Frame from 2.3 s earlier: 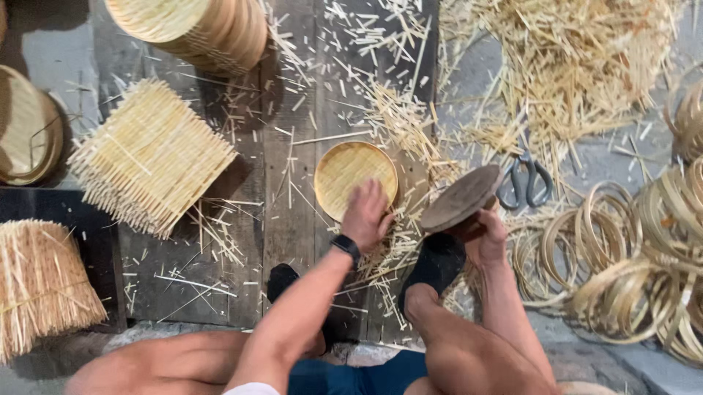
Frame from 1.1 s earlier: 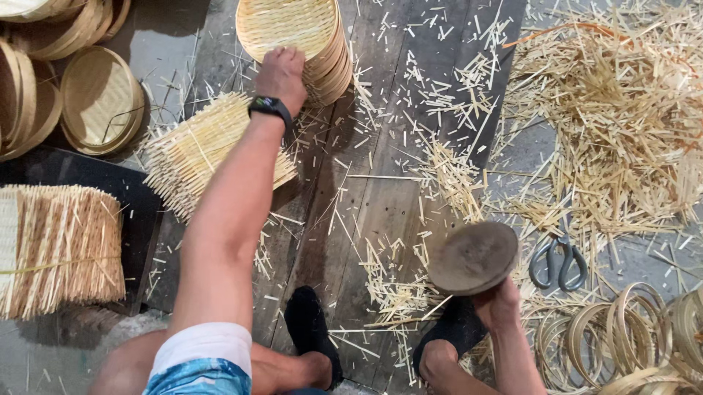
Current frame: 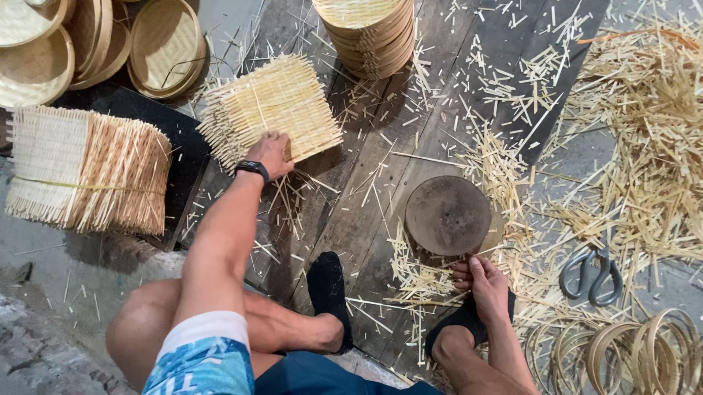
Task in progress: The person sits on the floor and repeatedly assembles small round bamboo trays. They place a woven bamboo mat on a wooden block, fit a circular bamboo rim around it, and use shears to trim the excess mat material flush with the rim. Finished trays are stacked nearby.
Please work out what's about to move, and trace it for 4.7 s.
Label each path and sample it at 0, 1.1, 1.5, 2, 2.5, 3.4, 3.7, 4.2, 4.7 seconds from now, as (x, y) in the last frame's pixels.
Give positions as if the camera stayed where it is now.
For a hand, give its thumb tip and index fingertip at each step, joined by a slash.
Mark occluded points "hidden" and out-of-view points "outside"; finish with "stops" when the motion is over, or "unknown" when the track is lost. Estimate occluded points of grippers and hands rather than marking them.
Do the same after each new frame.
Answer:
woven bamboo mat: (275, 112) (442, 217) (442, 209) (457, 219) stops
circular bamboo rim: hidden hidden hidden (670, 340) (518, 307) (500, 246) (467, 274) (461, 264) (456, 217)
left hand: (291, 163)/(284, 139) (410, 206)/(407, 199) (409, 198)/(402, 184) (412, 174)/(398, 155) (500, 235)/(510, 239) (444, 174)/(462, 187) (459, 182)/(439, 195) (453, 191)/(431, 204) (419, 189)/(418, 182)
right hand: (474, 260)/(467, 257) (476, 238)/(487, 240) (526, 250)/(541, 249) (652, 346)/(646, 342) (552, 310)/(578, 280) (621, 244)/(576, 246) (550, 245)/(545, 273) (546, 235)/(547, 261) (505, 232)/(508, 229)

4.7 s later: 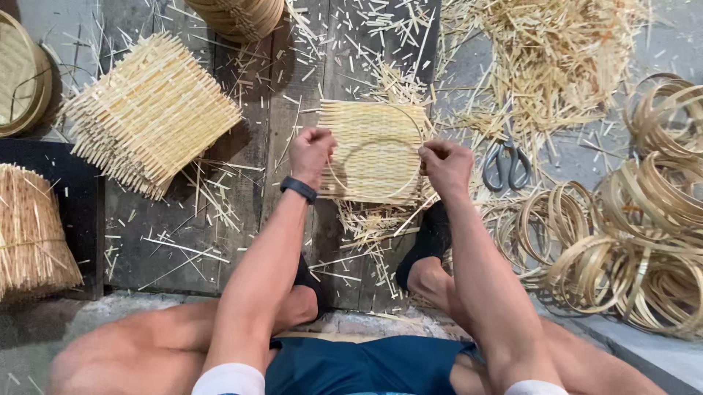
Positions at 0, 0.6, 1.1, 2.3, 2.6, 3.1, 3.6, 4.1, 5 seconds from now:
round wooden block: hidden hidden hidden hidden hidden hidden (373, 155) (381, 161) (385, 172)
woven bamboo mat: (373, 151) (373, 151) (373, 151) (373, 135) (373, 146) (390, 134) (348, 130) (415, 155) (386, 132)
circular bamboo rim: (377, 151) (370, 154) (368, 160) (373, 141) (373, 151) (387, 135) hidden hidden hidden
metal shears: (507, 151) (507, 151) (507, 151) (507, 151) (507, 151) (507, 151) (490, 159) (469, 192) (435, 166)
left hand: (333, 137)/(330, 131) (330, 147)/(324, 142) (328, 154)/(324, 148) (375, 98)/(375, 97) (369, 101)/(370, 106) (364, 141)/(370, 138) (392, 172)/(359, 130) (379, 189)/(393, 143) (383, 194)/(397, 148)
right hand: (422, 149)/(424, 145) (410, 154)/(415, 149) (408, 156)/(415, 152) (384, 110)/(382, 96) (387, 111)/(388, 122) (523, 151)/(526, 152) (477, 186)/(497, 177) (455, 200)/(464, 205) (445, 174)/(457, 167)

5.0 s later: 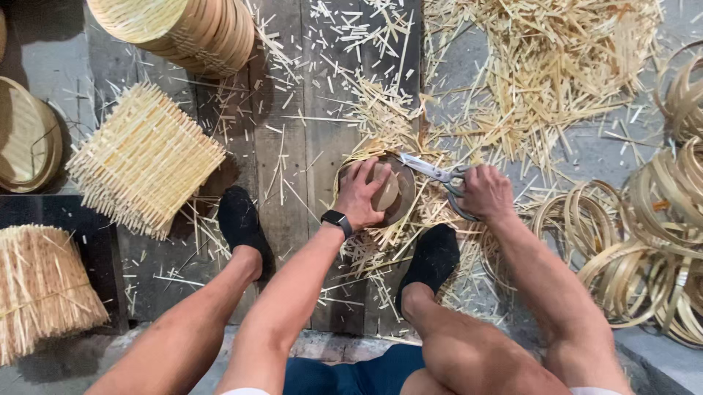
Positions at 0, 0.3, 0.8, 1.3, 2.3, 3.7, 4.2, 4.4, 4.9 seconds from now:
metal shears: (442, 176) (438, 175) (442, 176) (425, 171) (438, 171) (495, 146) (504, 143) stops
left hand: (382, 213)/(389, 166) (388, 215)/(388, 168) (389, 213)/(383, 162) (396, 212)/(380, 162) (396, 211)/(374, 161) (389, 172)/(378, 141) (403, 155)/(392, 151) (386, 142)/(384, 136) (354, 185)/(347, 183)
right hand: (453, 183)/(468, 174) (448, 186)/(467, 179) (453, 182)/(468, 170) (442, 183)/(462, 169) (445, 185)/(469, 179) (487, 172)/(513, 167) (416, 184)/(422, 189) (418, 189)/(424, 192) (422, 204)/(425, 207)

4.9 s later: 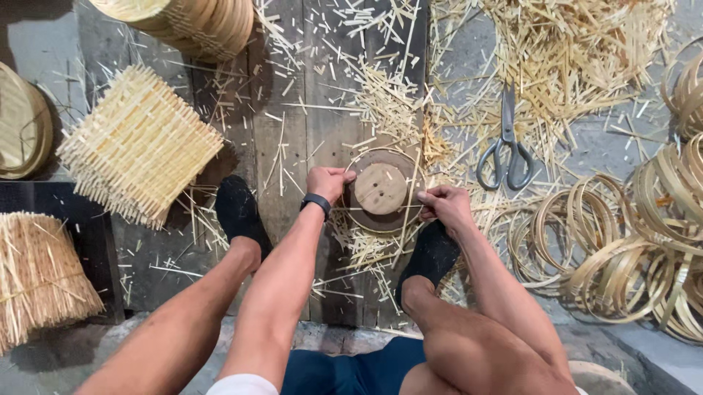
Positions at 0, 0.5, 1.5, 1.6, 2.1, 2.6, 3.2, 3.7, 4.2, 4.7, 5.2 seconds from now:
round wooden block: (381, 190) (383, 175) (474, 184) (472, 180) (471, 183) (466, 176) (388, 162) (381, 158) hidden hidden hidden
woven bamboo mat: hidden hidden (354, 169) (350, 166) outside outside outside stops
circular bamboo rim: (381, 190) (383, 176) (354, 169) (350, 166) outside outside outside outside hidden hidden hidden
woven bamboo mat: (142, 144) (142, 144) (142, 144) (142, 144) (142, 144) (142, 144) (148, 143) (150, 124) (374, 155) (371, 158) (379, 156)
left hand: (352, 174)/(346, 172) (362, 202)/(363, 205) (340, 153)/(330, 145) (381, 191)/(373, 172) (215, 28)/(223, 21) (168, 9)/outside (212, 163)/(172, 133) (190, 124)/(187, 130) (347, 175)/(336, 155) (332, 165)/(328, 159) (295, 143)/(253, 121)
right hand: (422, 194)/(424, 197) (410, 200)/(407, 206) (485, 197)/(482, 170) (486, 197)/(476, 174) (485, 199)/(476, 172) (481, 192)/(478, 163) (422, 167)/(410, 171) (421, 183)/(421, 172) (410, 161)/(418, 161) (426, 163)/(434, 158) (632, 255)/(686, 271)

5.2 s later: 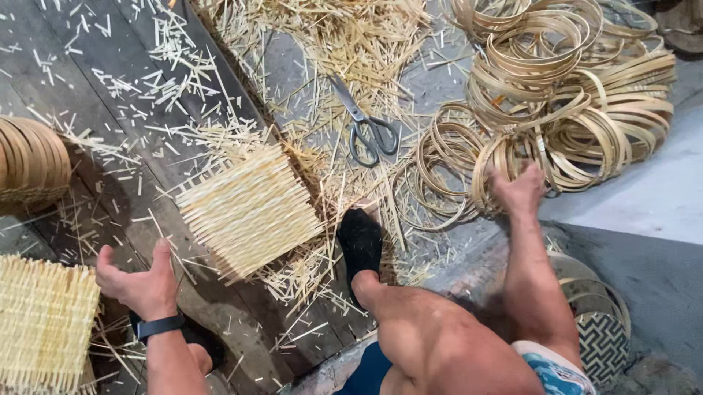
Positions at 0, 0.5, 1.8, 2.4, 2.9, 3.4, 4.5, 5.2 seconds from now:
woven bamboo mat: (250, 211) (250, 211) (250, 211) (250, 211) (250, 211) (250, 211) (242, 204) (240, 223)
circular bamboo rim: hidden (456, 177) (224, 223) (256, 213) (257, 213) (258, 207) (245, 212) (242, 221)
left hand: (162, 245)/(104, 250) (182, 230)/(148, 223) (141, 229)/(161, 234) (217, 234)/(210, 231) (222, 233)/(216, 229) (227, 230)/(222, 227) (211, 182)/(212, 179) (235, 208)/(218, 191)
right hand: (486, 171)/(523, 161) (435, 192)/(437, 188) (273, 195)/(272, 189) (291, 191)/(293, 180) (285, 185)/(288, 178) (285, 183)/(287, 176) (245, 243)/(223, 214) (283, 132)/(294, 134)

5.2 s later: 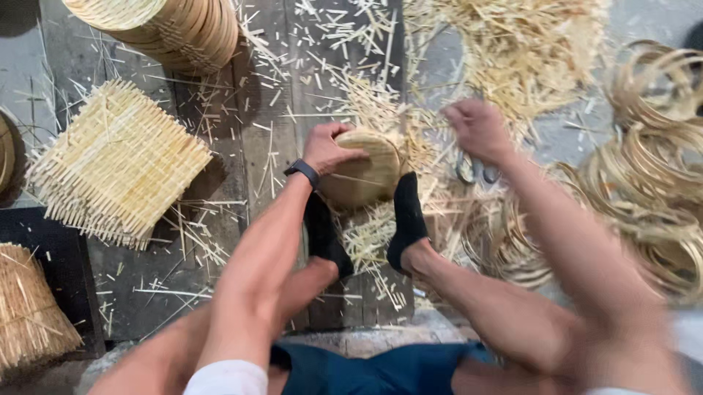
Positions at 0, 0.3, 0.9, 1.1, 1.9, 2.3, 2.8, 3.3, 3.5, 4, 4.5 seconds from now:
metal shears: (475, 162) (475, 162) (468, 155) (446, 182) (419, 165) (420, 164) (419, 163) (412, 159) (417, 163) (422, 164) (416, 163)
woven bamboo mat: (361, 169) (329, 169) (399, 163) (337, 149) (343, 152) (352, 146) (332, 157) (353, 140) (352, 139) (355, 141) (366, 138)
left hand: (365, 155)/(354, 134) (353, 198)/(360, 193) (382, 194)/(368, 150) (375, 206)/(376, 156) (375, 206)/(371, 157) (377, 211)/(370, 157) (381, 199)/(363, 153) (368, 209)/(381, 163) (372, 208)/(378, 159) (371, 207)/(381, 163) (384, 197)/(365, 150)
right hand: (447, 110)/(449, 117) (502, 169)/(506, 167) (458, 177)/(464, 171) (440, 191)/(454, 188) (432, 168)/(444, 163) (432, 170)/(442, 164) (426, 171)/(442, 163) stops

